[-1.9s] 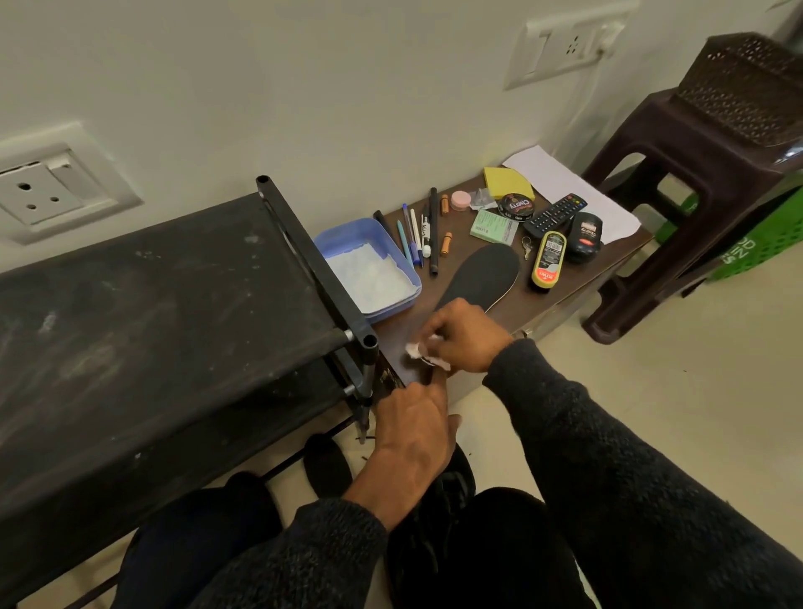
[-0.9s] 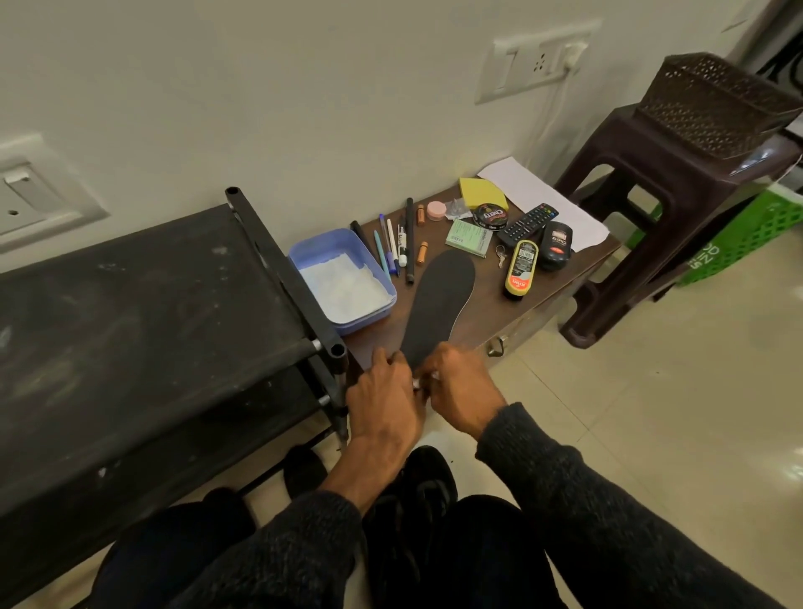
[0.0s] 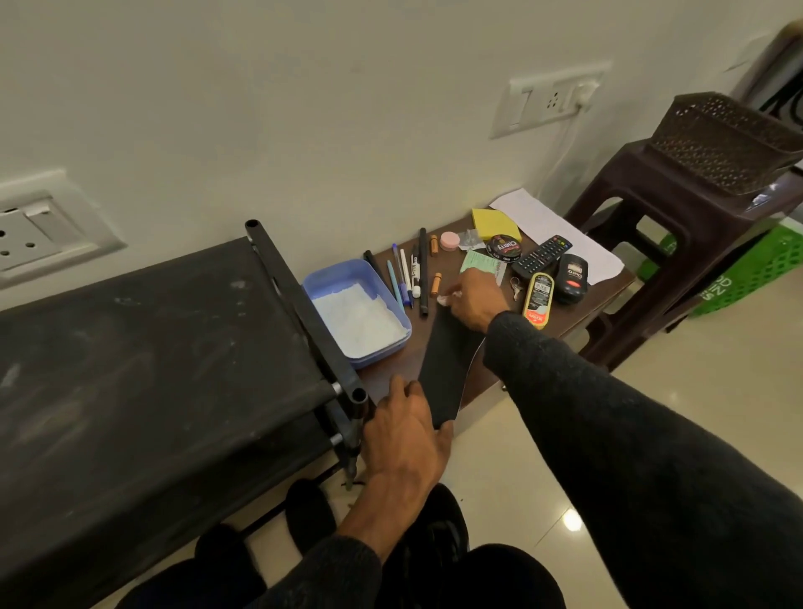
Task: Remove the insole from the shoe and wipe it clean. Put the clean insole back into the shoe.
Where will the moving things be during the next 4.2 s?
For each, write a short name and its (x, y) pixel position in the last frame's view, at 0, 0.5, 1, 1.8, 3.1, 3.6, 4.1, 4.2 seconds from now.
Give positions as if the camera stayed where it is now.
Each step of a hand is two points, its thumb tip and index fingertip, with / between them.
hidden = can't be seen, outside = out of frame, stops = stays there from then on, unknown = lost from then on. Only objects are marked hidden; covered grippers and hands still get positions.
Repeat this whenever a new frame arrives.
black insole: (448, 354) (456, 347) (454, 367) (424, 475) outside outside (266, 583) (269, 580)
crumpled white tissue: (444, 300) (473, 362) (479, 389) (455, 368) (450, 376) stops
left hand: (454, 418)/(417, 383) (452, 411)/(416, 383) (435, 408)/(439, 416) (390, 527)/(394, 512) outside outside outside outside
right hand: (449, 301)/(446, 294) (474, 354)/(473, 348) (483, 381)/(482, 375) (451, 369)/(465, 347) outside outside outside outside

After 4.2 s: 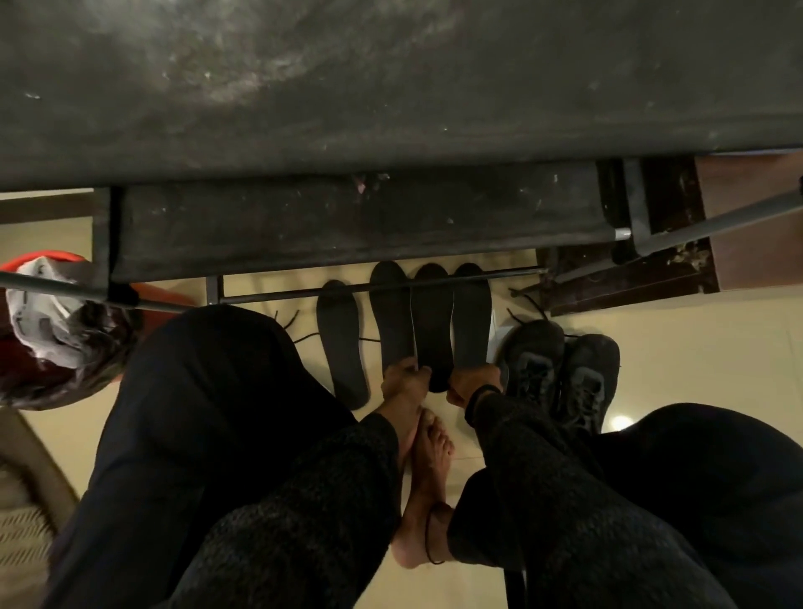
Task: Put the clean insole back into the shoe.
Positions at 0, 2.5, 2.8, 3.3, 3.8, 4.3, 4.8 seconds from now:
black insole: (433, 326) (434, 319) (429, 319) (431, 385) (428, 523) (439, 293) (470, 215)
black insole: (472, 316) (467, 322) (476, 328) (522, 378) (575, 524) (604, 301) (583, 211)
left hand: (425, 367)/(414, 360) (430, 384)/(426, 387) (433, 370)/(430, 374) (424, 430)/(423, 434) outside (422, 421)/(420, 394) (457, 301)/(445, 279)
right hand: (452, 376)/(460, 376) (465, 377)/(482, 374) (484, 365)/(494, 369) (528, 446)/(530, 424) outside (642, 455)/(655, 430) (600, 289)/(612, 264)

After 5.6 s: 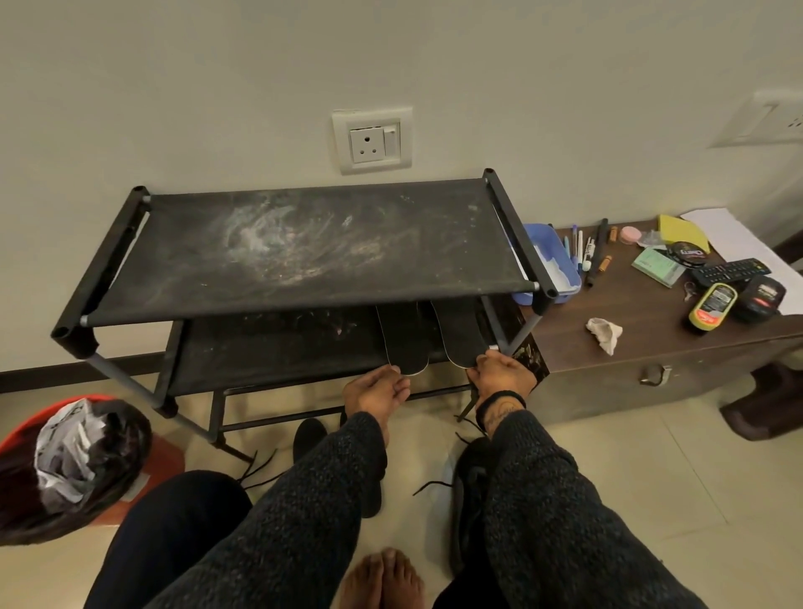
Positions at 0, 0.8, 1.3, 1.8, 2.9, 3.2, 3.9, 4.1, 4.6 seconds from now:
black insole: (309, 445) (309, 445) (309, 445) (305, 461) (313, 468) (316, 472) (199, 457) (196, 401) (234, 357)
black insole: (373, 497) (373, 497) (373, 497) (354, 445) (356, 439) (371, 476) (311, 487) (295, 404) (305, 351)
left hand: (398, 374)/(396, 370) (350, 420)/(352, 427) unknown
right hand: (476, 360)/(484, 355) (466, 398)/(460, 398) (377, 472)/(373, 473) (361, 501)/(379, 508) (390, 456)/(387, 453) (411, 480)/(412, 472) (388, 517)/(395, 492) (351, 457)/(363, 431) (330, 388)/(338, 372)

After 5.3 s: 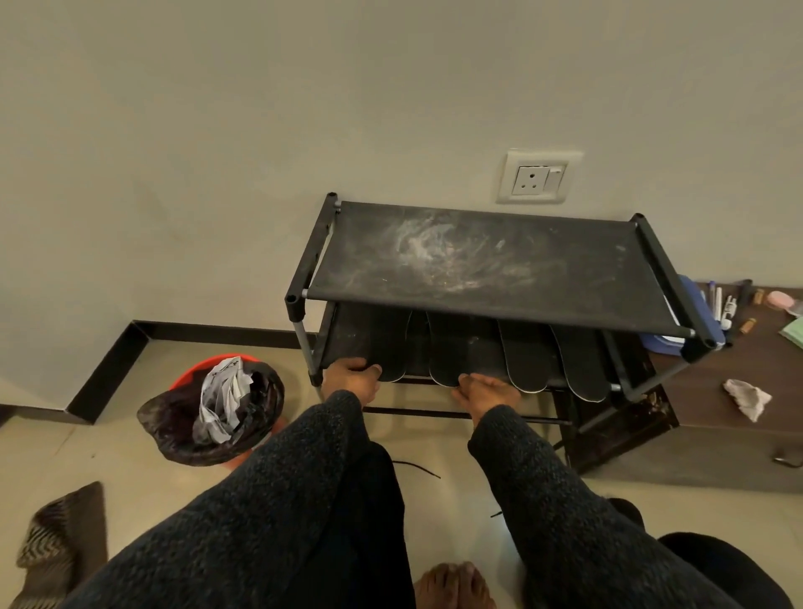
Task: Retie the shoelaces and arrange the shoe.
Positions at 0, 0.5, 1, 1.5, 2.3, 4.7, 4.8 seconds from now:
crumpled white tissue: (748, 398) (748, 398) (748, 398) (677, 415) (207, 413) hidden hidden
left hand: (379, 366)/(366, 362) (562, 403)/(555, 399) (713, 424)/(706, 419) (678, 411)/(658, 396) (207, 420)/(203, 424) (328, 414)/(337, 409) (324, 415)/(333, 411)
right hand: (461, 384)/(469, 381) (624, 400)/(621, 398) (735, 410)/(744, 411) (710, 417)/(709, 444) (211, 416)/(222, 404) unknown

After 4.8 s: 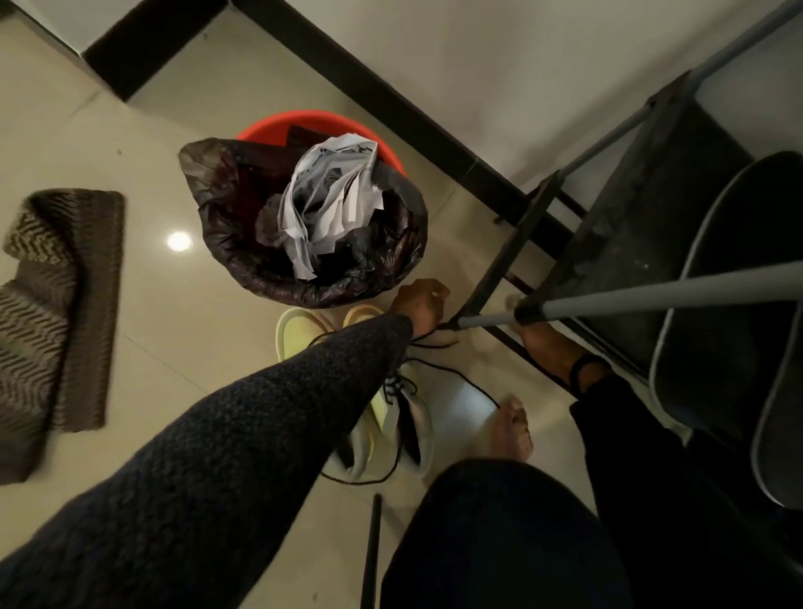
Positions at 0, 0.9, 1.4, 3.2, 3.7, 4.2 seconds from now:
crumpled white tissue: hidden (266, 297) (245, 348) hidden hidden hidden
left hand: (438, 300)/(449, 298) (288, 259)/(274, 226) (590, 398)/(586, 355) outside outside unknown
right hand: (521, 331)/(522, 334) (319, 293)/(313, 264) (647, 460)/(595, 415) unknown

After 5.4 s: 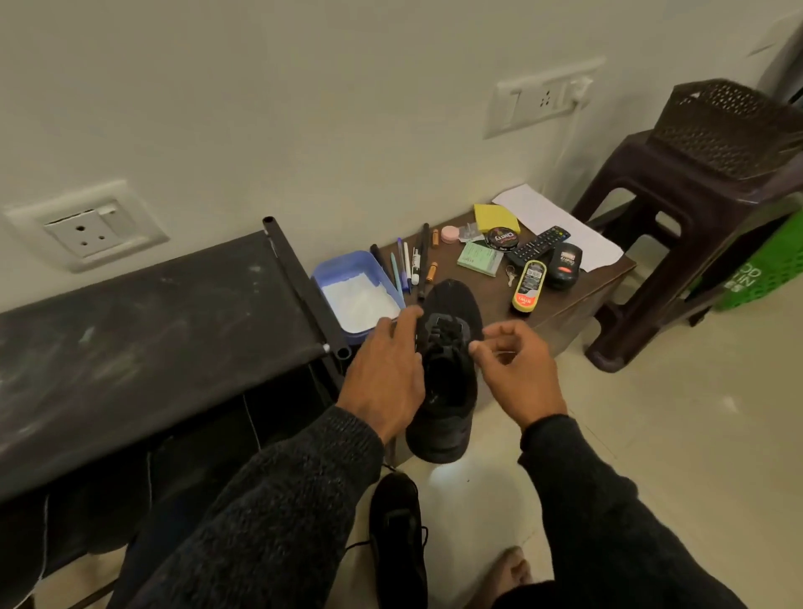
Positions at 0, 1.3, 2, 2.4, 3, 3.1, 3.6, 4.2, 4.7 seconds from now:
left hand: (424, 351)/(423, 311) (435, 335)/(441, 331) (442, 334)/(444, 338) (426, 322)/(434, 329) (454, 334)/(459, 331) (454, 335)/(454, 332) (438, 315)/(443, 313) (433, 320)/(438, 322) (434, 317)/(440, 318)
right hand: (474, 342)/(485, 333) (466, 339)/(459, 340) (475, 346)/(471, 338) (471, 333)/(467, 321) (470, 338)/(462, 338) (469, 335)/(464, 335) (467, 329)/(457, 324) (474, 324)/(467, 326) (461, 321)/(459, 322)

